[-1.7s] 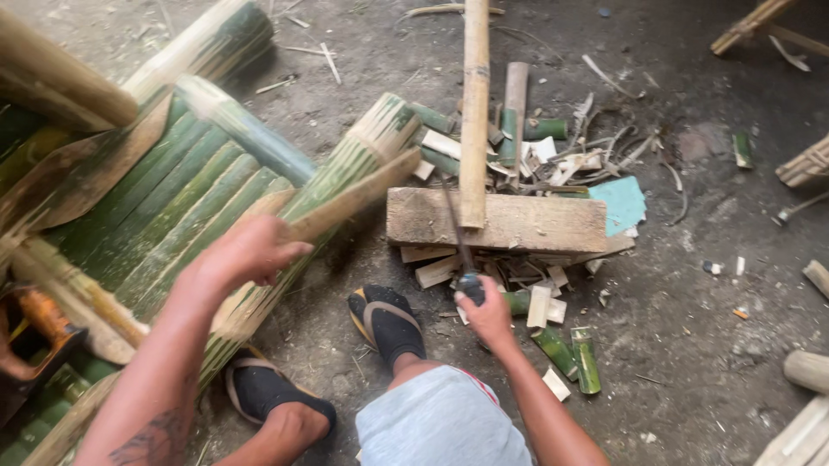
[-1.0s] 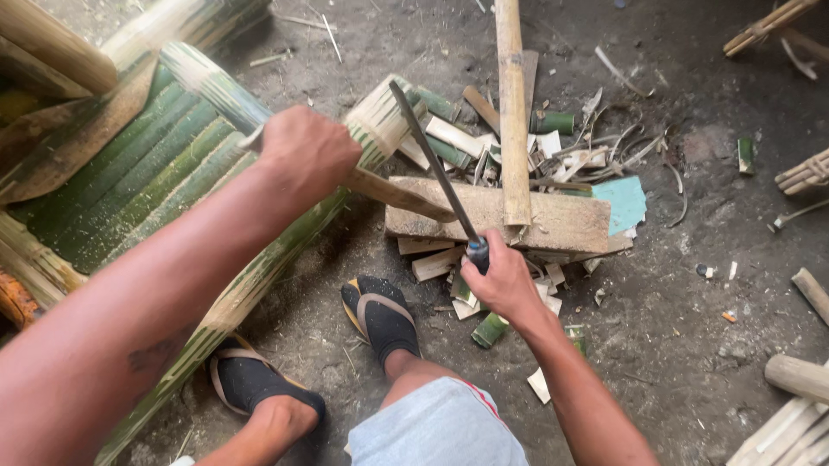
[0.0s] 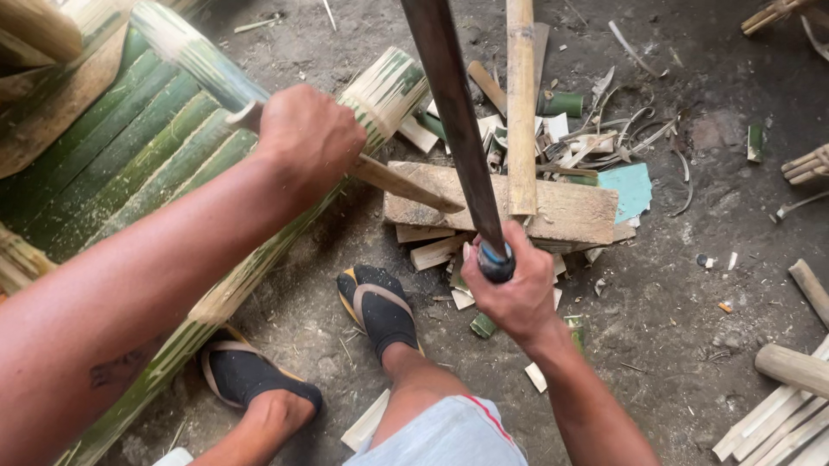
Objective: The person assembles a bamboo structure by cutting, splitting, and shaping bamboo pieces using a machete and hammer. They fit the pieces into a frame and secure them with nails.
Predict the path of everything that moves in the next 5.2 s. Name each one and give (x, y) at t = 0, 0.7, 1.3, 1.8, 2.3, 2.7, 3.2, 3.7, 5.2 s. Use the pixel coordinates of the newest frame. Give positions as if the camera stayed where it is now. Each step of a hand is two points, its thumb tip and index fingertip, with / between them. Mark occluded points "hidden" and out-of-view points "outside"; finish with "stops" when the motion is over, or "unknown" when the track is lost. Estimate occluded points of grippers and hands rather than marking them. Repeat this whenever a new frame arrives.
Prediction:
machete: (460, 129) (429, 171) (424, 171) (431, 177) (433, 179) (469, 226) (458, 231) (455, 236) (375, 169)
tan bamboo slat: (352, 164) (338, 160) (326, 162) (326, 168) (333, 182) (343, 260) (347, 262) (346, 266) (244, 132)
left hand: (318, 160)/(303, 152) (302, 164)/(296, 141) (296, 180)/(285, 156) (293, 187)/(287, 159) (285, 205)/(269, 188) (325, 299)/(323, 290) (334, 303)/(314, 310) (333, 294)/(316, 286) (224, 90)/(171, 100)
right hand: (467, 257)/(477, 252) (450, 244)/(459, 238) (447, 242)/(456, 231) (451, 247)/(458, 236) (447, 250)/(455, 244) (454, 268)/(458, 259) (457, 254)/(460, 271) (454, 266)/(460, 283) (383, 199)/(387, 212)

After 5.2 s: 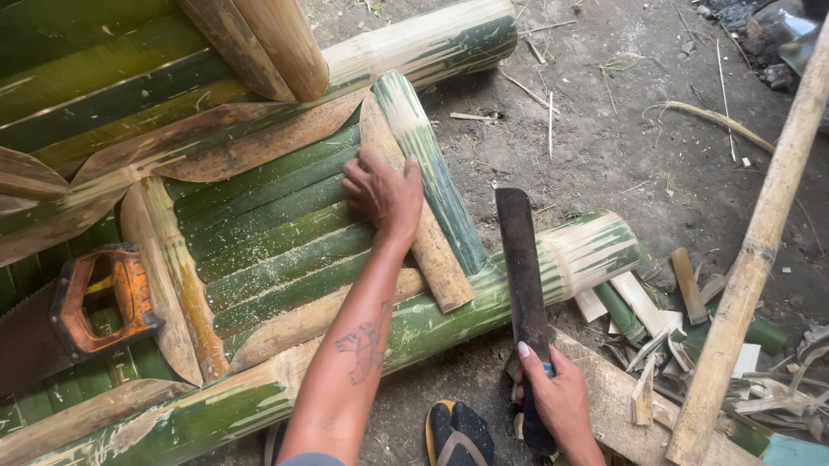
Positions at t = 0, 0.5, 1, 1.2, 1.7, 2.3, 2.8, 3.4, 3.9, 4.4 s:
machete: (526, 311) (521, 313) (520, 311) (522, 312) (561, 289) (584, 270) (563, 256) (640, 305) (655, 464) (630, 385)
tan bamboo slat: (412, 207) (416, 207) (409, 204) (409, 198) (408, 198) (406, 197) (403, 199) (401, 204) (474, 377) (502, 429)
left hand: (416, 163)/(365, 153) (421, 166)/(374, 154) (414, 160)/(367, 154) (414, 156)/(365, 148) (412, 156)/(358, 148) (411, 159)/(358, 149) (410, 161)/(358, 150) (387, 211)/(422, 171) (473, 382)/(494, 341) (500, 447)/(498, 417)
right hand: (522, 351)/(518, 362) (521, 352)/(519, 367) (519, 352)/(516, 367) (518, 353)/(516, 364) (589, 307)/(599, 305) (613, 275)/(626, 276) (599, 247)/(592, 246) (668, 370)/(675, 354) outside (565, 457)/(582, 441)

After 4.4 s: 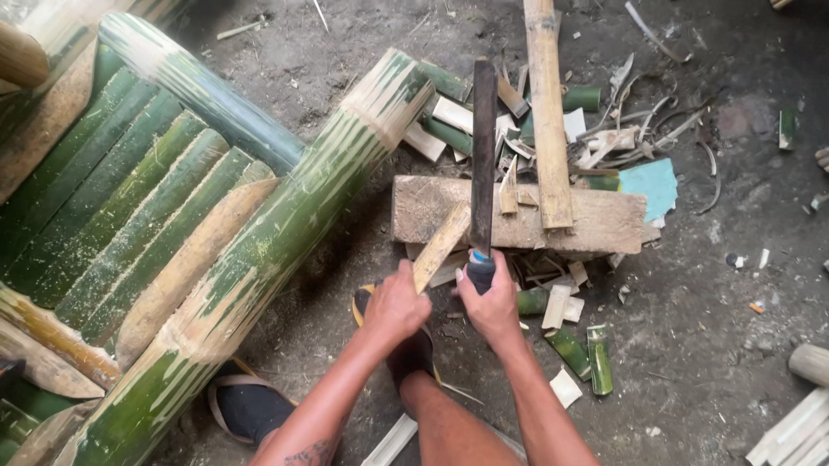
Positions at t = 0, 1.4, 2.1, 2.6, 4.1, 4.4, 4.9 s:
machete: (482, 188) (472, 201) (473, 215) (469, 217) (528, 222) (494, 202) (500, 206)
tan bamboo slat: (412, 285) (416, 283) (417, 302) (416, 289) (412, 305) (417, 305) (419, 304)
left hand: (415, 298)/(406, 278) (452, 259)/(438, 267) (453, 284)/(437, 286) (439, 286)/(420, 281) (428, 309)/(408, 296) (428, 316)/(404, 286) (429, 319)/(406, 297)
right hand: (460, 272)/(471, 254) (446, 263)/(467, 251) (460, 284)/(474, 271) (449, 275)/(461, 260) (462, 292)/(477, 281) (472, 306)/(487, 292) (475, 309)/(489, 296)

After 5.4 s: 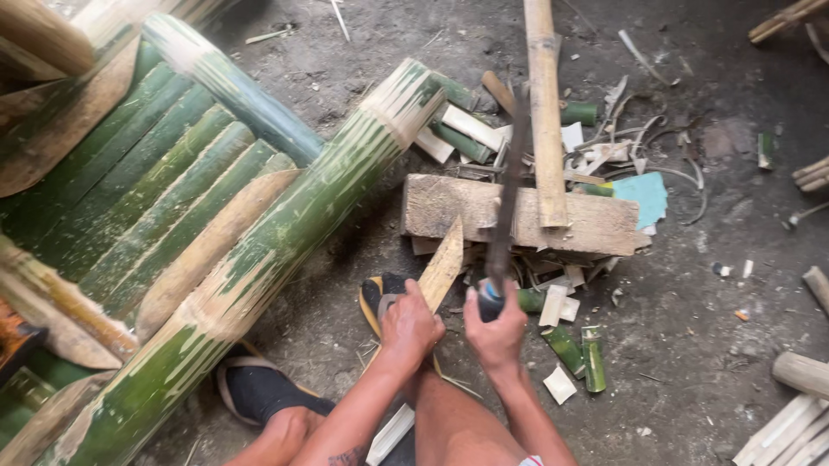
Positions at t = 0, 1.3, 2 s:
machete: (506, 207) (453, 250) (474, 178)
tan bamboo slat: (417, 306) (341, 257) (243, 118)
left hand: (432, 314)/(411, 292) (357, 260)/(358, 250) (245, 136)/(276, 108)
right hand: (473, 296)/(486, 288) (468, 301)/(474, 311) (380, 169)/(386, 147)

